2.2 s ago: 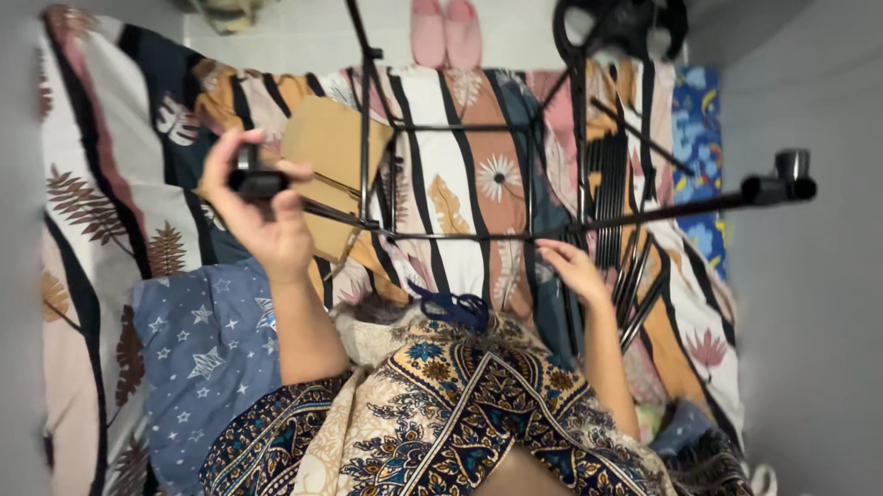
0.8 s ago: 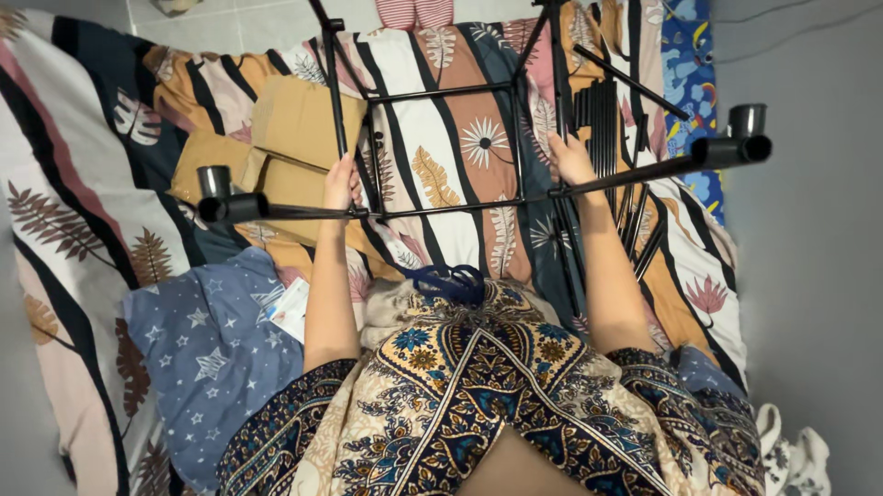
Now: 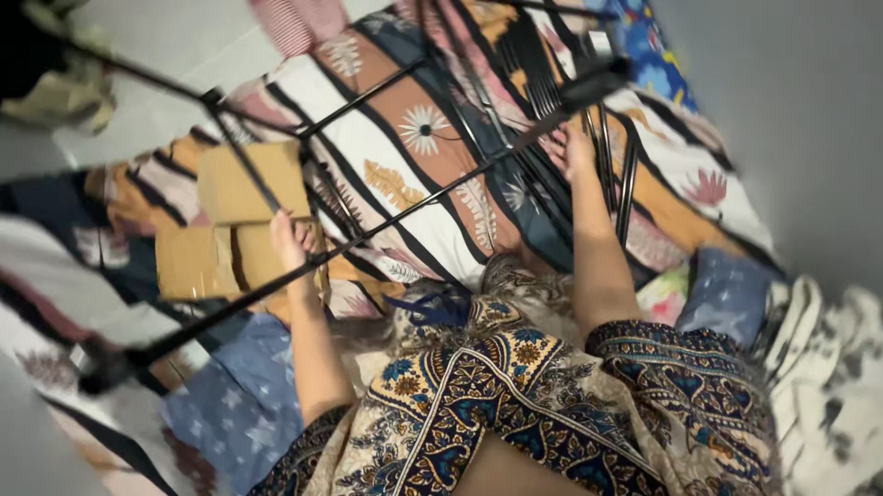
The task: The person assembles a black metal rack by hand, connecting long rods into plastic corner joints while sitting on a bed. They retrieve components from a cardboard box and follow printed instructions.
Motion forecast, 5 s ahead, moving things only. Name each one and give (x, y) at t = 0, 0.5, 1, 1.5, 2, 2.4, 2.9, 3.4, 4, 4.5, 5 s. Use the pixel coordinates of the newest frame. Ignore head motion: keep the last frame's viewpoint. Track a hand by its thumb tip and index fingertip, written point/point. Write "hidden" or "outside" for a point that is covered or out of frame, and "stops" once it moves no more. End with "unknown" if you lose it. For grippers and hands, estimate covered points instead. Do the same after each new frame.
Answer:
black metal rack frame: (379, 179) (353, 135) (361, 109) (369, 131) stops
pair of black metal rods: (618, 179) (618, 179) (627, 169) (672, 183) (676, 141) (660, 137) (690, 132) (624, 186) (433, 224) (441, 232) (470, 228)
left hand: (277, 212)/(290, 211) (249, 208)/(270, 206) (232, 191)/(259, 192) (394, 265)/(404, 283) (457, 201)/(456, 193) (486, 218)/(487, 210) (463, 247)/(465, 242) (522, 194)/(521, 166) (424, 201)/(413, 193) (388, 200)/(389, 189) (374, 210)/(343, 198)
right hand: (569, 109)/(552, 116) (623, 189)/(636, 177) (611, 204)/(634, 195) (647, 189)/(650, 184) (656, 159)/(656, 151) (648, 164)/(642, 141) (705, 174)/(681, 125) (642, 211)/(598, 183) (485, 258)/(469, 255) (505, 253)/(503, 259) (532, 237)/(532, 230)

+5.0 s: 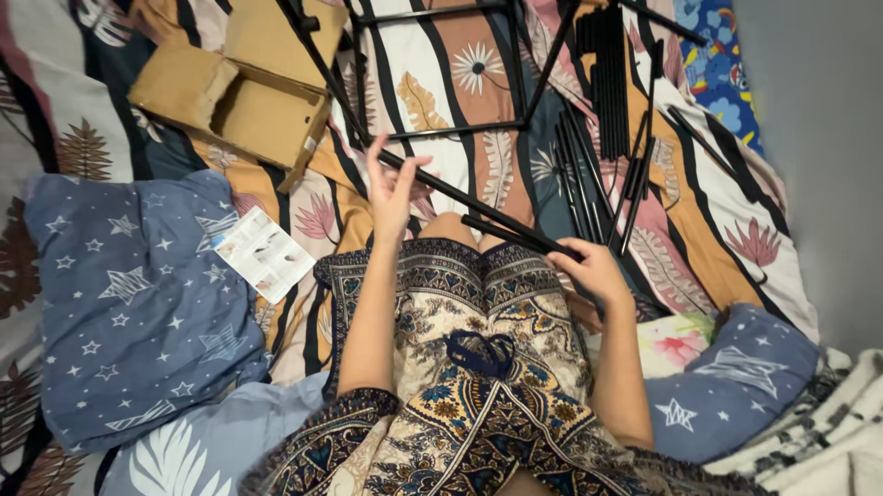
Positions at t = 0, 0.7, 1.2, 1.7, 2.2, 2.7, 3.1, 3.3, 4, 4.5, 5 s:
pair of black metal rods: (497, 223) (536, 196) (557, 214) (561, 241) (494, 241) (673, 261) (662, 245) stops
black metal rod with holes: (705, 143) (705, 143) (705, 143) (705, 143) (705, 143) (705, 143) (705, 143) (705, 143) (705, 143) (705, 143) (820, 100)
black metal rod: hidden hidden hidden hidden (656, 189) (656, 189) (656, 189) (673, 182) (722, 211) (711, 219) (699, 228)
left hand: (410, 162)/(379, 134) (376, 169)/(375, 151) (376, 182)/(374, 169) (395, 188)/(397, 181) (446, 207)/(443, 194) (480, 224)/(469, 198) (481, 238)/(472, 216) (470, 237)/(467, 218) (474, 235)/(475, 220) (438, 212)/(433, 195) (439, 219)/(434, 204)
right hand: (551, 257)/(552, 249) (568, 237)/(589, 198) (614, 228)/(621, 205) (605, 257)/(611, 243) (507, 280)/(519, 269) (659, 254)/(695, 247) (627, 233)/(646, 221) (644, 221)/(636, 214) (680, 244)/(707, 235) (728, 142)/(742, 125) (784, 118)/(792, 102)

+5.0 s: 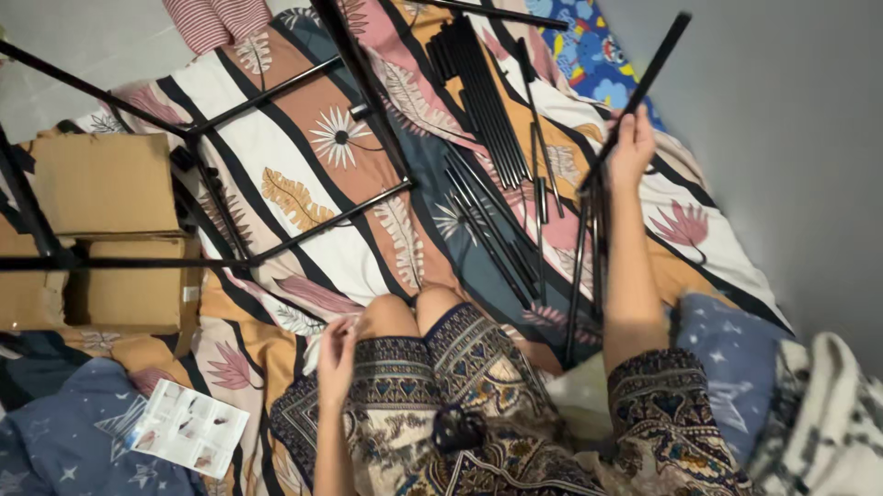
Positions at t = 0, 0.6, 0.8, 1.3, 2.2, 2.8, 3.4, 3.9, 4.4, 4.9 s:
black metal rack frame: (248, 158) (248, 158) (248, 158) (248, 158) (248, 158) (248, 158) (248, 158) (248, 158) (248, 158) (277, 154)
black metal rod with holes: (636, 101) (455, 272) (419, 300) (377, 276) (326, 295) (24, 482) hidden hidden hidden hidden
black metal rod with holes: (494, 197) (494, 197) (494, 197) (494, 197) (474, 232) (332, 271) outside outside outside outside
left hand: (352, 332)/(343, 317) (449, 350)/(453, 330) (415, 354)/(416, 339) (380, 358)/(390, 356) (351, 376)/(361, 372) (142, 487)/(150, 470) outside outside outside outside
right hand: (624, 112)/(625, 95) (473, 277)/(457, 268) (462, 295)/(457, 276) (508, 259)/(508, 244) (481, 272)/(489, 260) (322, 292)/(308, 289) outside outside outside outside

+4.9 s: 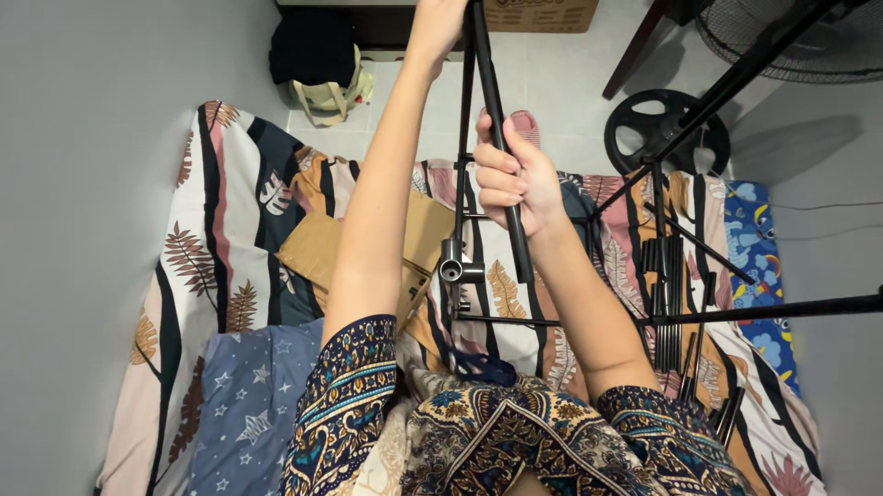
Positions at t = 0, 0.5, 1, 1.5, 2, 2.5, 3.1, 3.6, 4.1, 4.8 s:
black metal rack frame: (573, 234) (572, 236) (577, 236) (575, 234) (579, 224) (576, 225) (581, 233) (561, 252) (551, 264) (536, 264)
black metal rod with holes: hidden hidden hidden hidden hidden hidden hidden (311, 183) (424, 176) (202, 329)
black metal rod with holes: (499, 138) (500, 135) (488, 146) (495, 140) (489, 138) (492, 145) (505, 146) (467, 145) (440, 194) (428, 182)
left hand: outside/(464, 12) outside/(474, 16) outside/(480, 9) outside/(477, 3) outside/(478, 1) (468, 15)/(477, 17) (471, 16)/(478, 16) (426, 295)/(417, 252) (458, 336)/(454, 298) (424, 297)/(356, 248)
right hand: (510, 121)/(490, 124) (509, 119)/(492, 123) (501, 129)/(481, 131) (506, 123)/(488, 130) (499, 111)/(478, 123) (499, 103)/(481, 116) (506, 92)/(490, 107) (488, 97)/(449, 76) (460, 101)/(457, 153) (427, 129)/(430, 133)

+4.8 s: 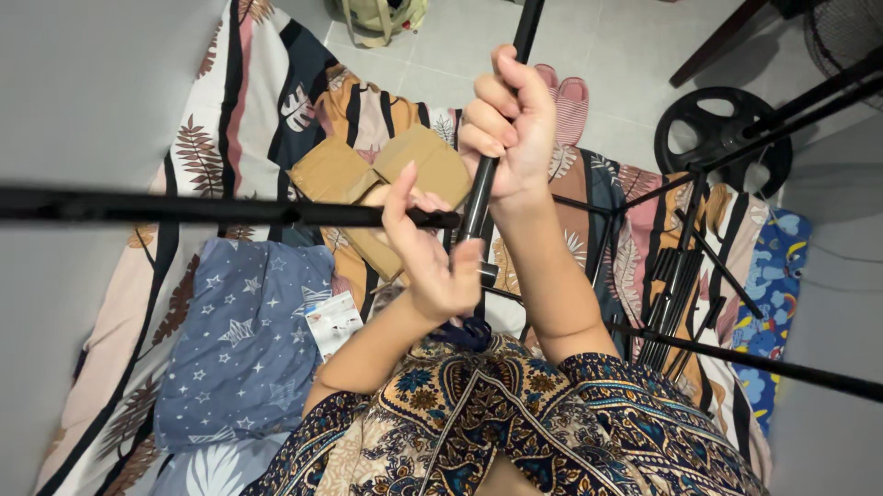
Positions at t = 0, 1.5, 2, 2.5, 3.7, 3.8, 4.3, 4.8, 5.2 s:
black metal rack frame: (586, 234) (601, 227) (606, 221) (583, 209) (577, 224) (572, 218) (582, 219) (591, 208) (734, 234)
black metal rod with holes: (235, 211) hidden hidden (475, 15) (466, 87) (453, 107) (387, 205) (385, 187) (299, 266)
black metal rod with holes: (502, 117) (528, 91) (540, 113) (533, 109) stops
left hand: (465, 238)/(406, 169) outside (492, 106)/(485, 104) (503, 43)/(502, 31) (468, 150)/(473, 139) (442, 195)/(450, 186) (443, 233)/(451, 208) (464, 225)/(448, 208) (421, 296)/(417, 293)
right hand: (508, 61)/(512, 65) (539, 55)/(513, 36) (547, 44)/(527, 62) (505, 147)/(508, 146) (490, 147)/(472, 162) (493, 149)/(473, 159) (503, 158)/(486, 179) (496, 146)/(481, 165) (586, 275)/(574, 260)

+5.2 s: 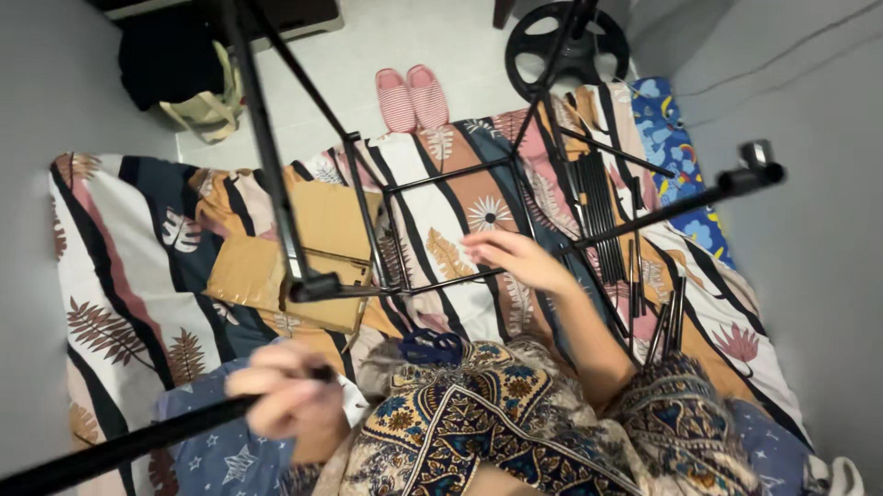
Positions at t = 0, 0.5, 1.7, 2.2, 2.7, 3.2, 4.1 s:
black metal rack frame: (455, 207) (455, 207) (395, 189) (384, 179) (379, 180) (373, 178) (372, 193)
black metal rod with holes: (159, 434) (506, 67) (605, 33) (586, 44) (582, 39) (582, 39) (582, 51)
left hand: (313, 377)/(308, 376) (522, 184)/(530, 184) outside outside outside outside outside
right hand: (479, 250)/(464, 241) (751, 38)/(729, 19) (603, 32)/outside (581, 26)/outside (566, 20)/outside (562, 13)/outside outside

